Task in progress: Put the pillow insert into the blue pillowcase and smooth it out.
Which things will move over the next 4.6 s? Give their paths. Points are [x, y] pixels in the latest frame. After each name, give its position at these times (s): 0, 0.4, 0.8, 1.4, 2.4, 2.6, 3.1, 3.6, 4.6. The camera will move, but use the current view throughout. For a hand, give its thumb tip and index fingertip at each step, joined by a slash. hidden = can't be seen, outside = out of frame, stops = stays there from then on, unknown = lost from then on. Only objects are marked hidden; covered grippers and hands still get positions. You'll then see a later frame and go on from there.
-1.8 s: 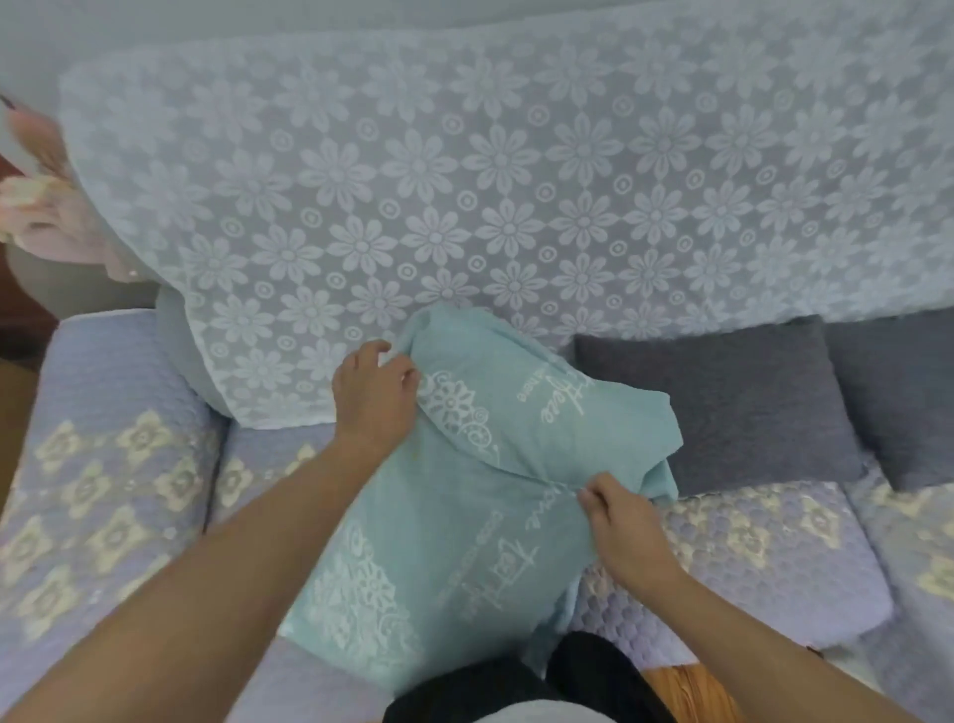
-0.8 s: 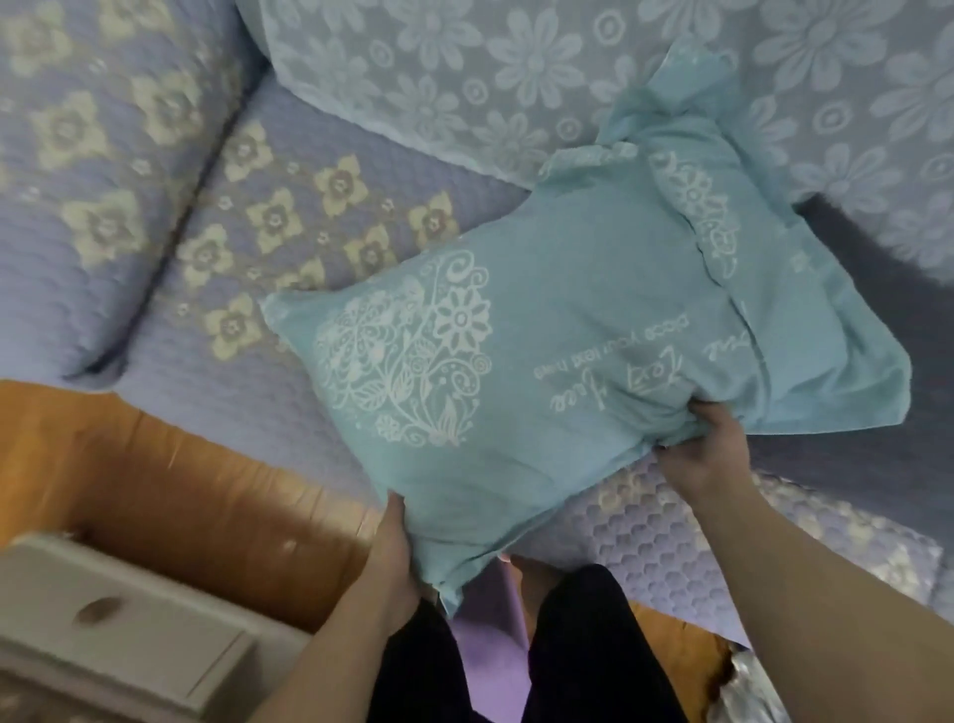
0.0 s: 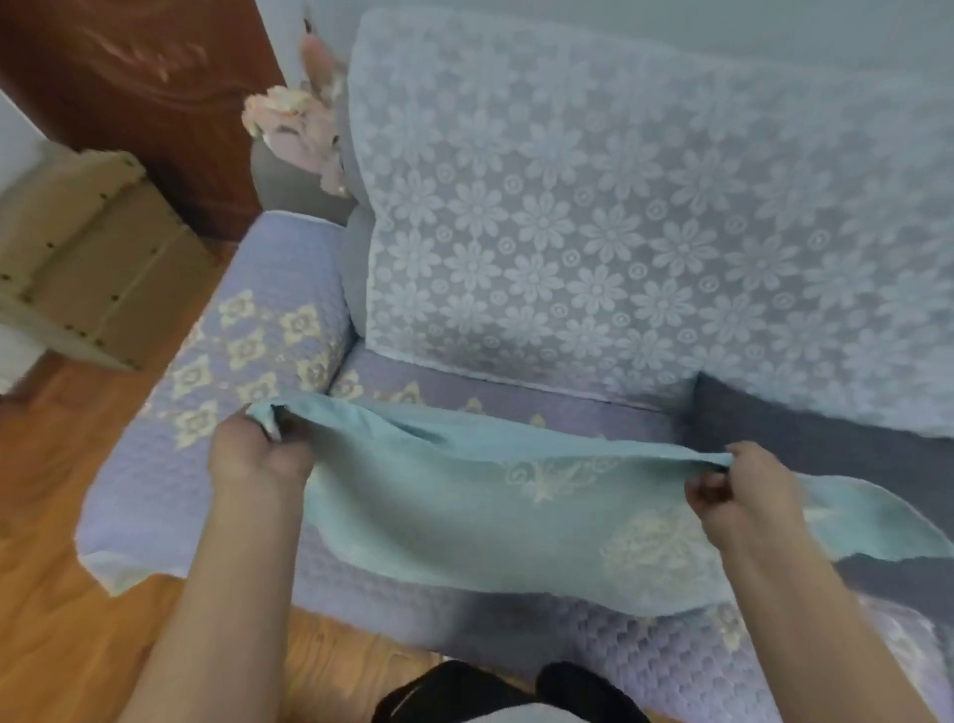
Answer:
light blue pillow with white print: [529, 514] [491, 462] [506, 451] [509, 455] [471, 465] [460, 457] [471, 471] [430, 475] [460, 470]
left hand: [276, 408]/[266, 376] [479, 403]/[472, 379] [438, 481]/[435, 441] [465, 437]/[464, 410] [415, 444]/[407, 429] [418, 433]/[409, 413] [351, 469]/[330, 457] [357, 477]/[344, 455] [260, 540]/[255, 548]
right hand: [721, 448]/[727, 453] [601, 383]/[606, 357] [476, 439]/[472, 414] [506, 463]/[509, 433] [457, 459]/[458, 437] [454, 427]/[460, 412] [454, 435]/[457, 417] [387, 374]/[392, 364] [399, 476]/[397, 451]

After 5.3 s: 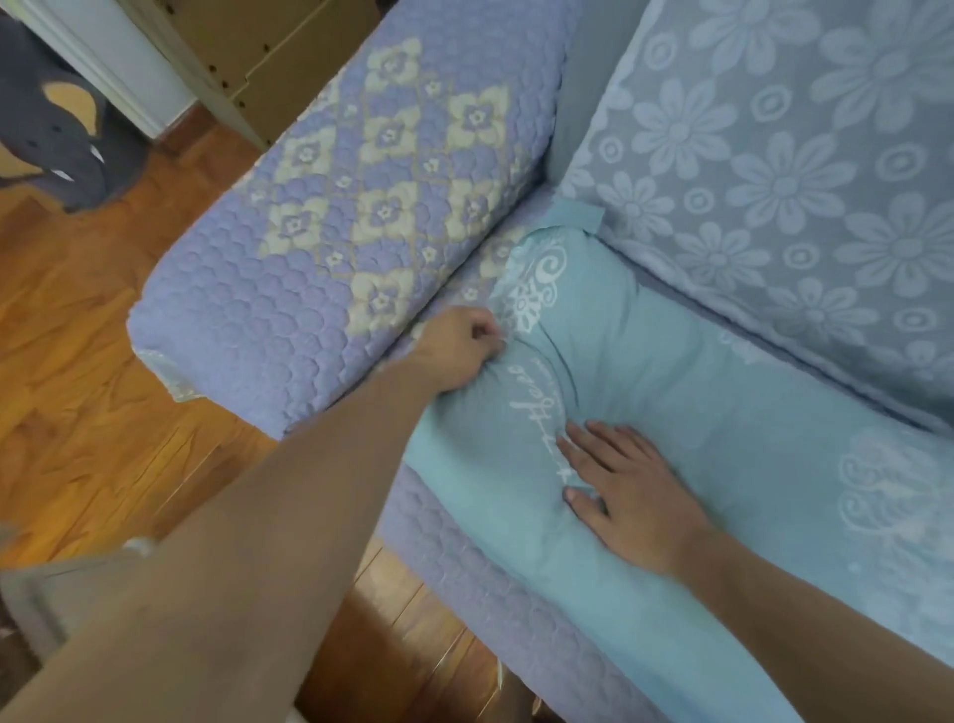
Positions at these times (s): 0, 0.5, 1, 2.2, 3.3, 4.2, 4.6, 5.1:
light blue pillow with white print: [701, 484] [698, 477] [639, 434] [714, 487] [700, 481] [801, 532] [734, 512] [749, 520]
left hand: [491, 340]/[488, 342] [475, 415]/[456, 405] [498, 378]/[500, 348] [701, 464]/[703, 409] [684, 497]/[676, 435] [573, 333]/[516, 306] [753, 480]/[747, 421] [591, 355]/[544, 363]
right hand: [571, 488]/[560, 439] [542, 351]/[550, 367] [529, 221]/[546, 214] [768, 485]/[785, 428] outside outside [834, 507]/[844, 452] outside

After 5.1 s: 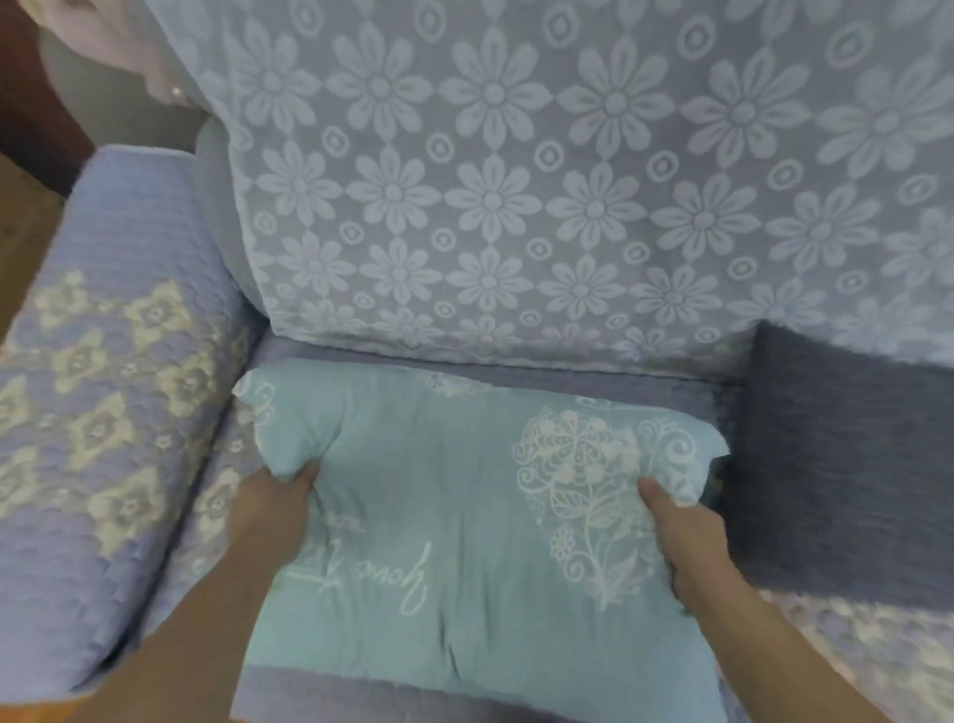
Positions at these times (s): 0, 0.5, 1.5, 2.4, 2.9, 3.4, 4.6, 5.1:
light blue pillow with white print: [477, 522] [502, 384] [503, 410] [534, 648] [543, 657] [539, 645] [485, 630] [470, 616]
left hand: [313, 463]/[289, 485] [340, 356]/[286, 331] [441, 344]/[414, 353] [592, 605]/[646, 606] [603, 567]/[626, 574] [528, 577]/[510, 582] outside [236, 678]/[272, 635]
right hand: [636, 472]/[656, 489] [696, 378]/[751, 365] [671, 372]/[684, 397] outside [660, 695]/[642, 703] outside outside [721, 701]/[679, 684]

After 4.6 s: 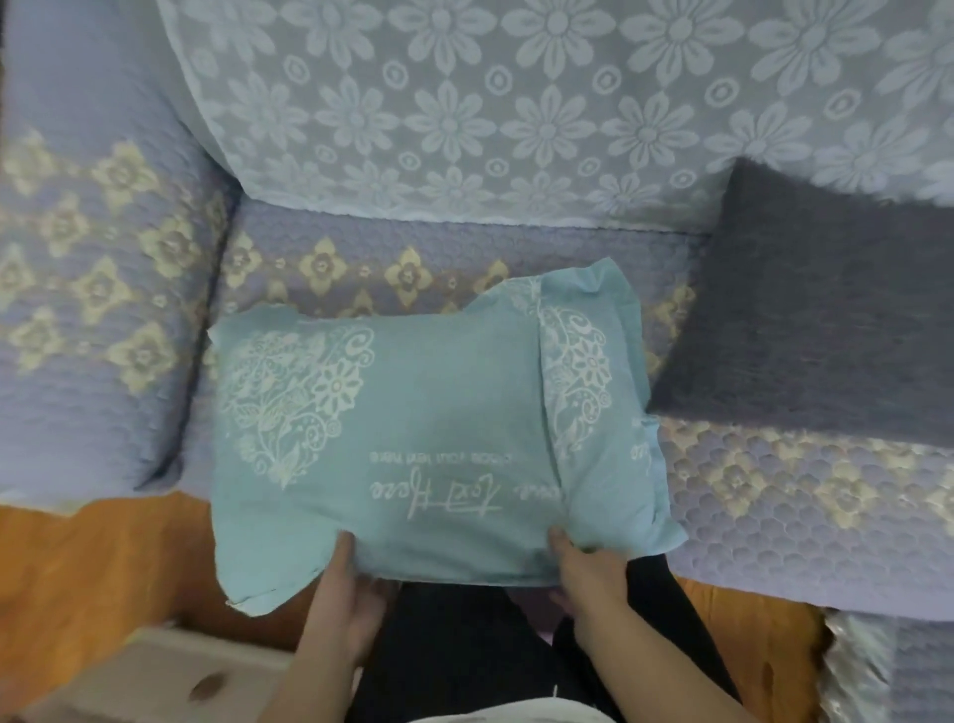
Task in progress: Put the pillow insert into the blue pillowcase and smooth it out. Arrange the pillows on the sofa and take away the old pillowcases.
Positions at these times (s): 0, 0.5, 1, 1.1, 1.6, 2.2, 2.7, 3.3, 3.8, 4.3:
light blue pillow with white print: [440, 440] [409, 399] [304, 357] [274, 341] [397, 335] [389, 340] [392, 326] [395, 341] [388, 318] [689, 243]
dark gray pillow: [827, 313] [827, 313] [827, 313] [827, 313] [827, 313] [827, 313] [827, 313] [827, 313] [827, 313] [926, 327]
left hand: [352, 518]/[382, 517] [224, 452]/[253, 429] outside outside [414, 350]/[412, 319] [454, 322]/[455, 277] [473, 344]/[472, 309] [311, 315]/[289, 288] [382, 325]/[367, 294] [806, 280]/[719, 269]
right hand: [549, 526]/[577, 546] [619, 483]/[596, 477] [928, 246]/[876, 271] outside/[948, 143] [461, 317]/[484, 274] [616, 270]/[644, 292] [685, 214]/[690, 227] [579, 339]/[623, 363] [653, 319]/[654, 333] outside

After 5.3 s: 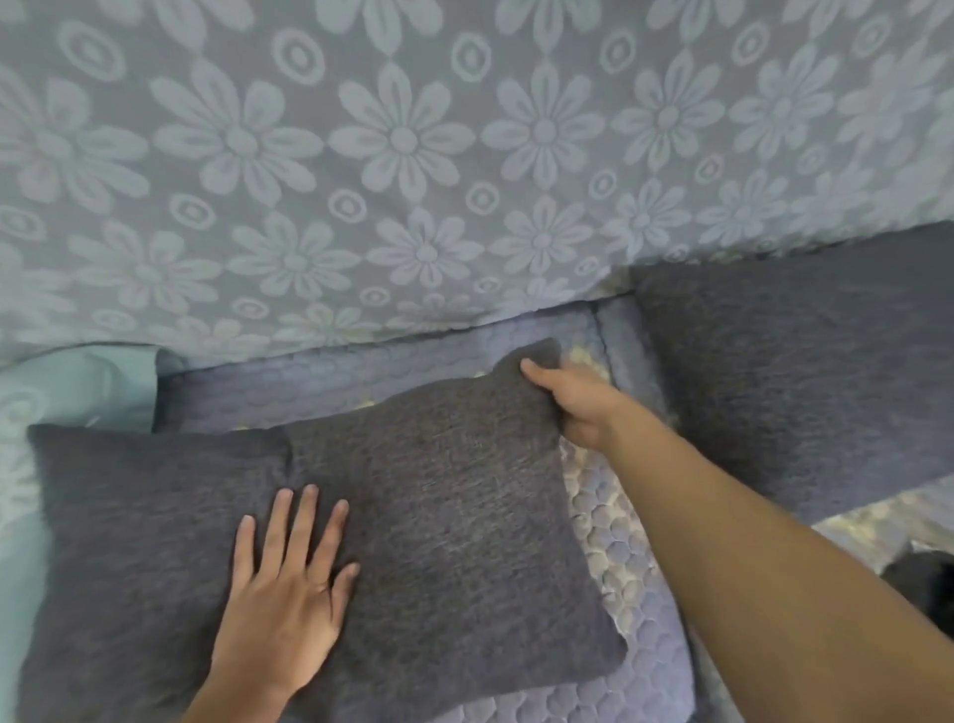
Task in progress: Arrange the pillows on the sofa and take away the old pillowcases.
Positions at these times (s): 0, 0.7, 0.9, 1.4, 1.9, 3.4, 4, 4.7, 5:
dark gray pillow: [320, 559] [321, 564] [344, 568] [368, 588] [475, 642] [416, 608] [373, 571] [378, 595] [364, 570]
left hand: [346, 572]/[327, 518] [351, 510]/[333, 450] [352, 524]/[340, 461] [496, 627]/[523, 572] [655, 613]/[633, 600] [644, 652]/[643, 674] [531, 663]/[568, 580] [250, 642]/[233, 567] [20, 688]/[68, 693]
right hand: [516, 361]/[511, 369] [634, 635]/[618, 623] [627, 638]/[618, 619] [619, 641]/[619, 634] [625, 629]/[633, 626] [668, 668]/[677, 697] [645, 672]/[638, 663] [467, 557]/[486, 482] [484, 509]/[510, 456]

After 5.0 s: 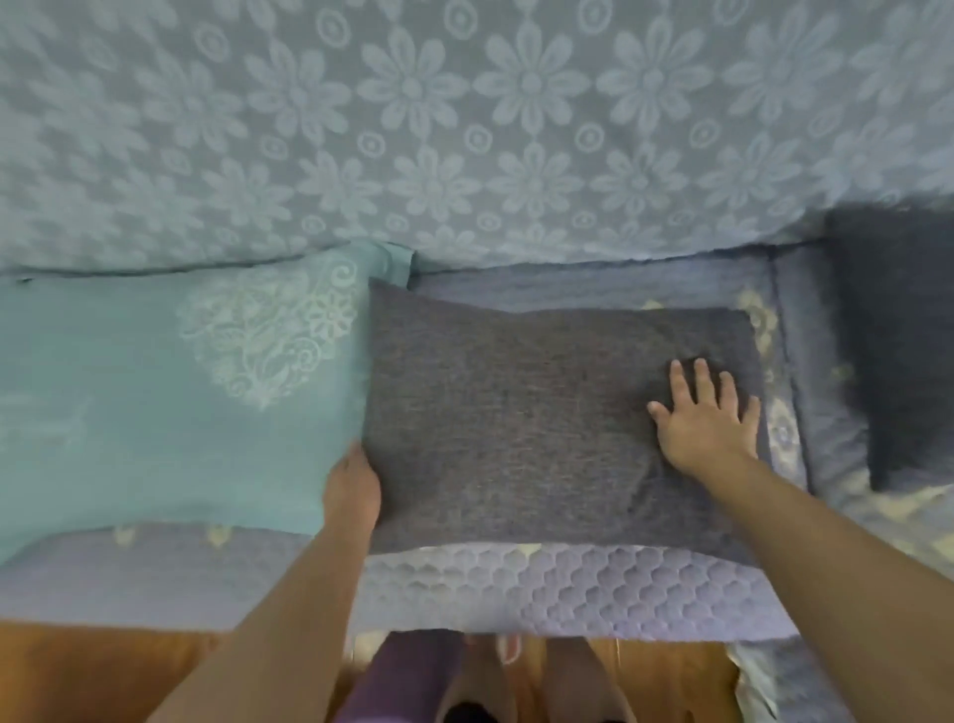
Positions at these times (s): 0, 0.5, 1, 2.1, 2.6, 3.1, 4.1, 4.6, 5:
dark gray pillow: [559, 425] [535, 422] [537, 437] [586, 358] stops
dark gray pillow: [902, 343] [902, 343] [902, 343] outside [814, 340] [713, 345] [763, 327] outside outside
left hand: [347, 447]/[357, 466] [335, 567]/[338, 553] [385, 405]/[355, 396] [858, 388]/[813, 337] [914, 326]/[903, 289] [664, 359]/[644, 273] [626, 322]/[606, 315] [922, 391]/[870, 313] [937, 518]/[926, 479]
right hand: [656, 399]/[681, 365] [611, 428]/[635, 363] [684, 381]/[756, 385] outside outside outside outside outside outside

